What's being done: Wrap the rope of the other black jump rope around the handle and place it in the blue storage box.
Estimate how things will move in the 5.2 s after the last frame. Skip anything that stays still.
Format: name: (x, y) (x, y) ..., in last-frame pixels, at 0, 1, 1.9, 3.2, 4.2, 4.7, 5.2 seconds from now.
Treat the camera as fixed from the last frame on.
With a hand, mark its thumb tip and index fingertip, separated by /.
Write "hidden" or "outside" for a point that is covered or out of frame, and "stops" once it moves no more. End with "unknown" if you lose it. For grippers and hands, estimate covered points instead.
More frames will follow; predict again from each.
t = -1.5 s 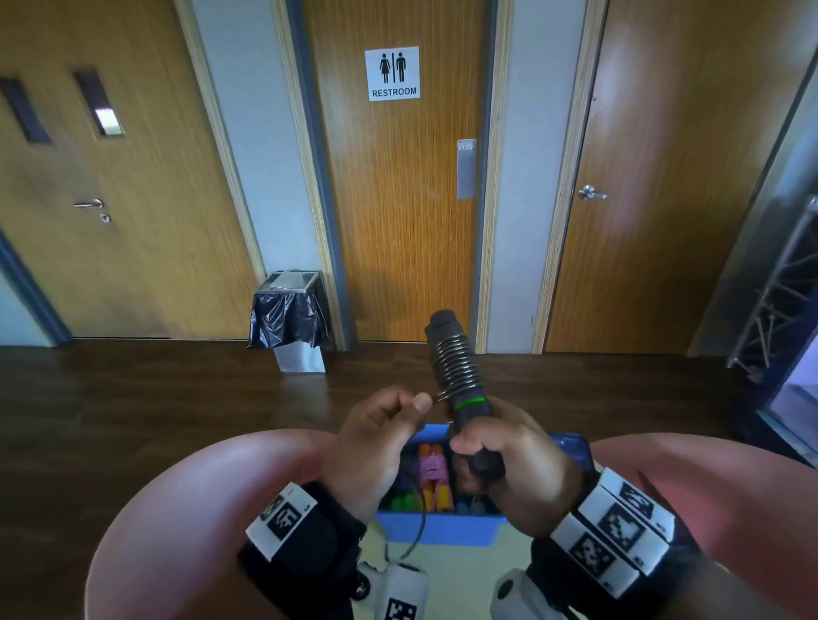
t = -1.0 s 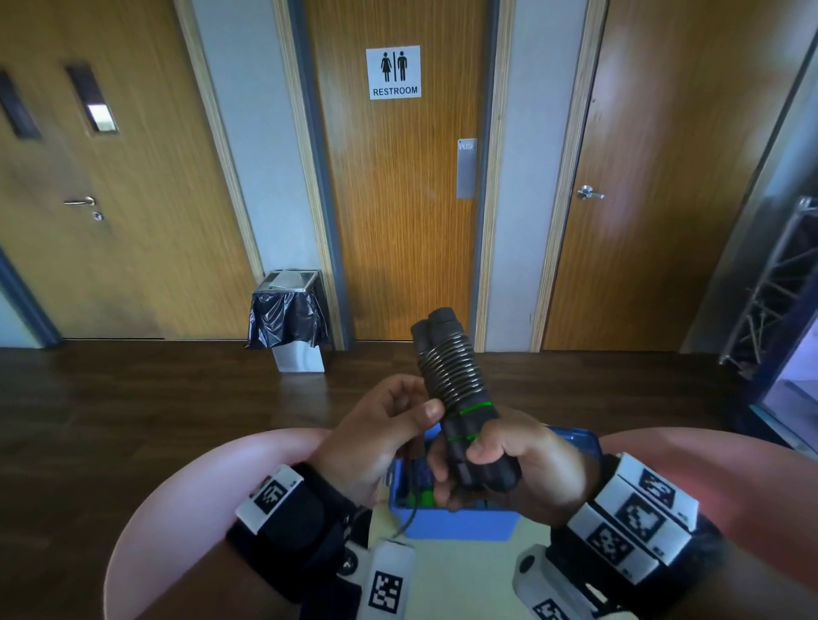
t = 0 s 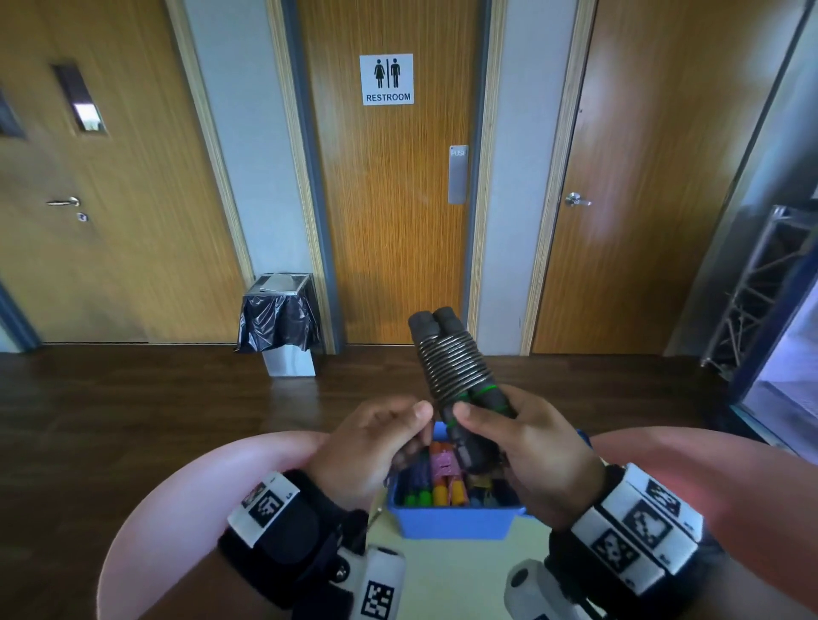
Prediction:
black jump rope with green-ringed handles: (460, 386) (471, 398) (454, 409) (662, 396) (724, 412) (745, 418) (739, 427)
left hand: (427, 398)/(420, 441) (414, 409)/(365, 441) (437, 416)/(463, 418) (532, 448)/(525, 466) (712, 423)/(714, 445) (774, 417)/(693, 404) (743, 429)/(680, 362)
right hand: (442, 407)/(446, 411) (466, 440)/(463, 436) (449, 419)/(410, 453) (660, 384)/(645, 399) (716, 411)/(713, 409) (759, 397)/(716, 415) (749, 406)/(711, 427)

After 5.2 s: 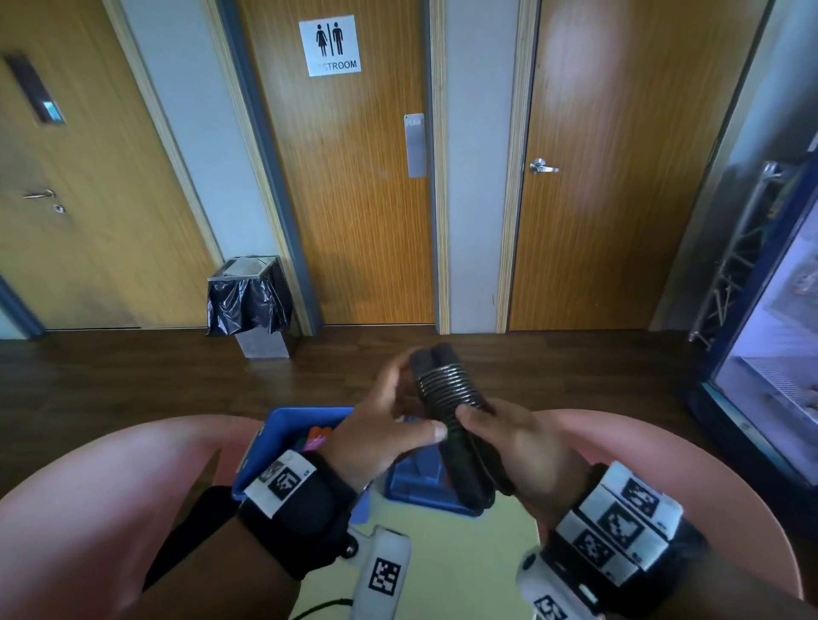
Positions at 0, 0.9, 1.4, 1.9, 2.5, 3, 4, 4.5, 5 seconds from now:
black jump rope with green-ringed handles: (458, 423) (388, 403) (395, 446) (378, 415) (407, 434) (417, 437) (426, 478) (408, 424) (397, 411)
left hand: (446, 427)/(433, 351) (402, 399)/(401, 387) (388, 416)/(422, 441) (374, 395)/(401, 411) (413, 400)/(455, 452) (429, 409)/(424, 426) (435, 443)/(454, 479) (401, 379)/(450, 400) (386, 372)/(424, 401)
right hand: (448, 402)/(445, 422) (454, 451)/(458, 466) (438, 431)/(472, 465) (439, 409)/(458, 441) (425, 419)/(432, 353) (416, 416)/(437, 394) (502, 401)/(486, 427) (444, 403)/(451, 429) (375, 470)/(411, 412)

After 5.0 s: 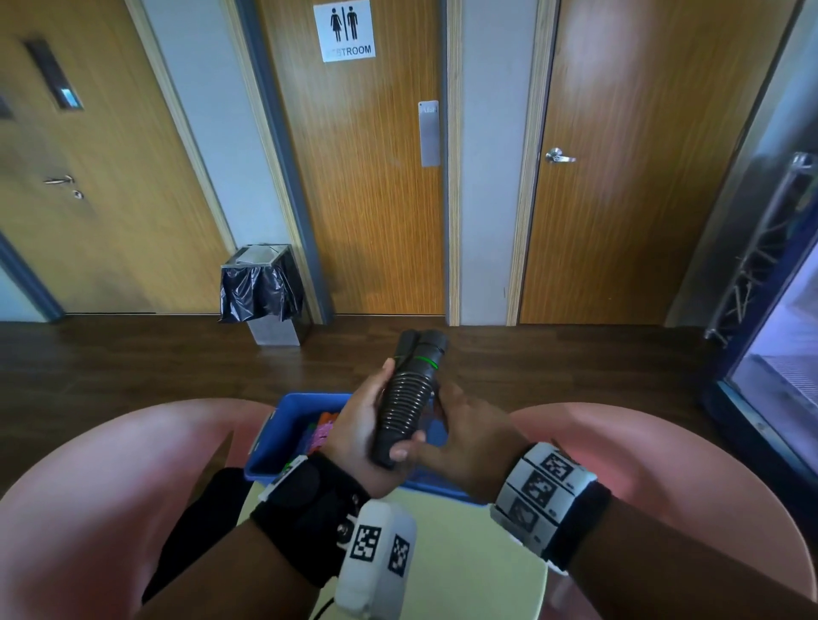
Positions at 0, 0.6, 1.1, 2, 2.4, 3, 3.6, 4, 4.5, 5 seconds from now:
black jump rope with green-ringed handles: (409, 396) (405, 370) (400, 376) (395, 368) (380, 400) (307, 384) (260, 369) (249, 366) (238, 376) (238, 389)
left hand: (399, 358)/(437, 387) (390, 337)/(422, 370) (386, 351)/(416, 383) (409, 348)/(418, 350) (395, 381)/(400, 388) (335, 365)/(328, 371) (281, 400)/(267, 365) (274, 388)/(267, 371) (249, 346)/(277, 362) (225, 439)/(270, 389)
right hand: (387, 454)/(423, 399) (370, 451)/(409, 393) (395, 452)/(416, 425) (416, 402)/(401, 403) (399, 417)/(404, 459) (350, 429)/(365, 463) (262, 418)/(268, 439) (248, 405)/(253, 420) (234, 380)/(252, 359) (228, 401)/(257, 368)

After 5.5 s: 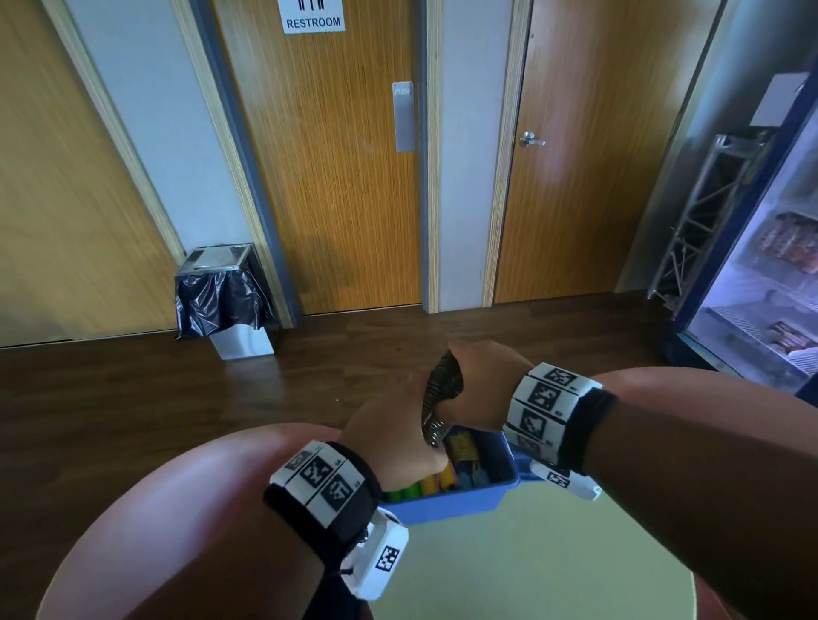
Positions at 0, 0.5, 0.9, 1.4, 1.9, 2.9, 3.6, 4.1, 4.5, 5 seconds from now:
black jump rope with green-ringed handles: (438, 403) (438, 419) (449, 414) (529, 407) (648, 438) (710, 368) (662, 365) (537, 335) (477, 331) (435, 334)
left hand: (446, 449)/(450, 391) (449, 470)/(449, 406) (467, 460)/(461, 401) (553, 450)/(543, 435) (689, 465)/(666, 429) (758, 379)/(707, 352) (691, 362)/(681, 348) (566, 329)/(553, 315) (497, 328)/(489, 313) (458, 340)/(453, 325)
right hand: (434, 411)/(447, 380) (438, 424)/(450, 393) (447, 427)/(463, 391) (526, 426)/(532, 391) (646, 433)/(632, 391) (752, 368)/(742, 386) (702, 367)/(707, 371) (582, 357)/(556, 338) (527, 347)/(501, 351) (460, 358)/(469, 363)

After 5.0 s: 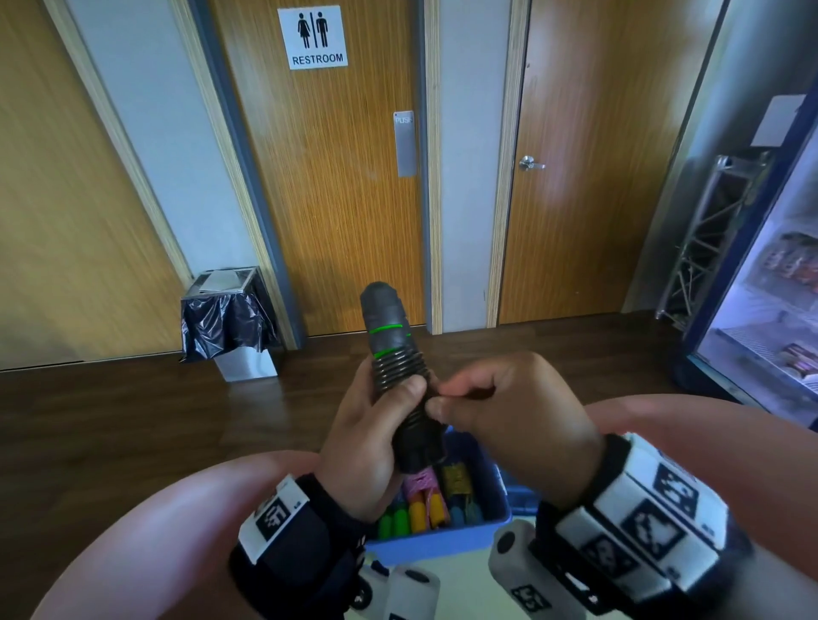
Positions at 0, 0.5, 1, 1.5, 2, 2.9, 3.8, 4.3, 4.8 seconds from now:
black jump rope with green-ringed handles: (401, 376) (387, 367) (404, 378) (409, 373) (440, 381) (443, 409) (418, 415) (457, 396) (539, 404)
left hand: (421, 384)/(424, 364) (403, 375)/(403, 354) (423, 388)/(428, 356) (420, 367)/(433, 347) (453, 408)/(448, 364) (455, 422)/(461, 397) (442, 412)/(440, 424) (468, 403)/(473, 379) (529, 384)/(524, 384)
right hand: (426, 401)/(434, 407) (406, 381)/(434, 390) (431, 381)/(431, 406) (433, 369)/(417, 398) (454, 388)/(428, 387) (454, 428)/(425, 412) (409, 476)/(415, 431) (471, 399)/(450, 396) (554, 398)/(540, 407)

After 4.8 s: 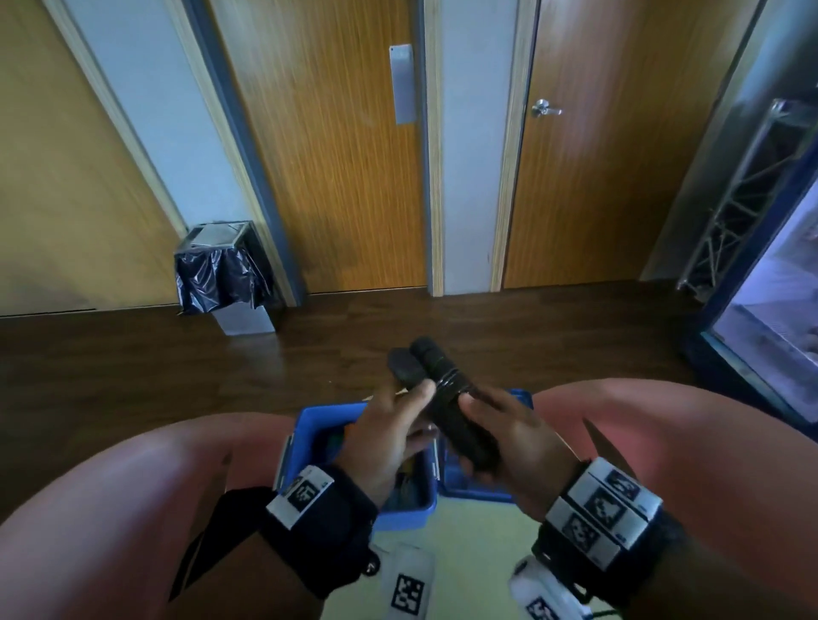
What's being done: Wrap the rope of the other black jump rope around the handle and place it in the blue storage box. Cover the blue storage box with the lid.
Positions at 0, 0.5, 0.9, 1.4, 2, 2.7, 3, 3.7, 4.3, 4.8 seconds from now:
black jump rope with green-ringed handles: (444, 401) (401, 478) (336, 491) (378, 520) (422, 550) stops
blue storage box: (362, 463) (362, 463) (362, 463) (362, 463) hidden hidden (378, 551) stops
left hand: (432, 378)/(433, 376) (374, 400)/(363, 446) (325, 427)/(331, 447) unknown
right hand: (457, 397)/(448, 403) (397, 472)/(403, 474) (331, 487)/(341, 489) unknown

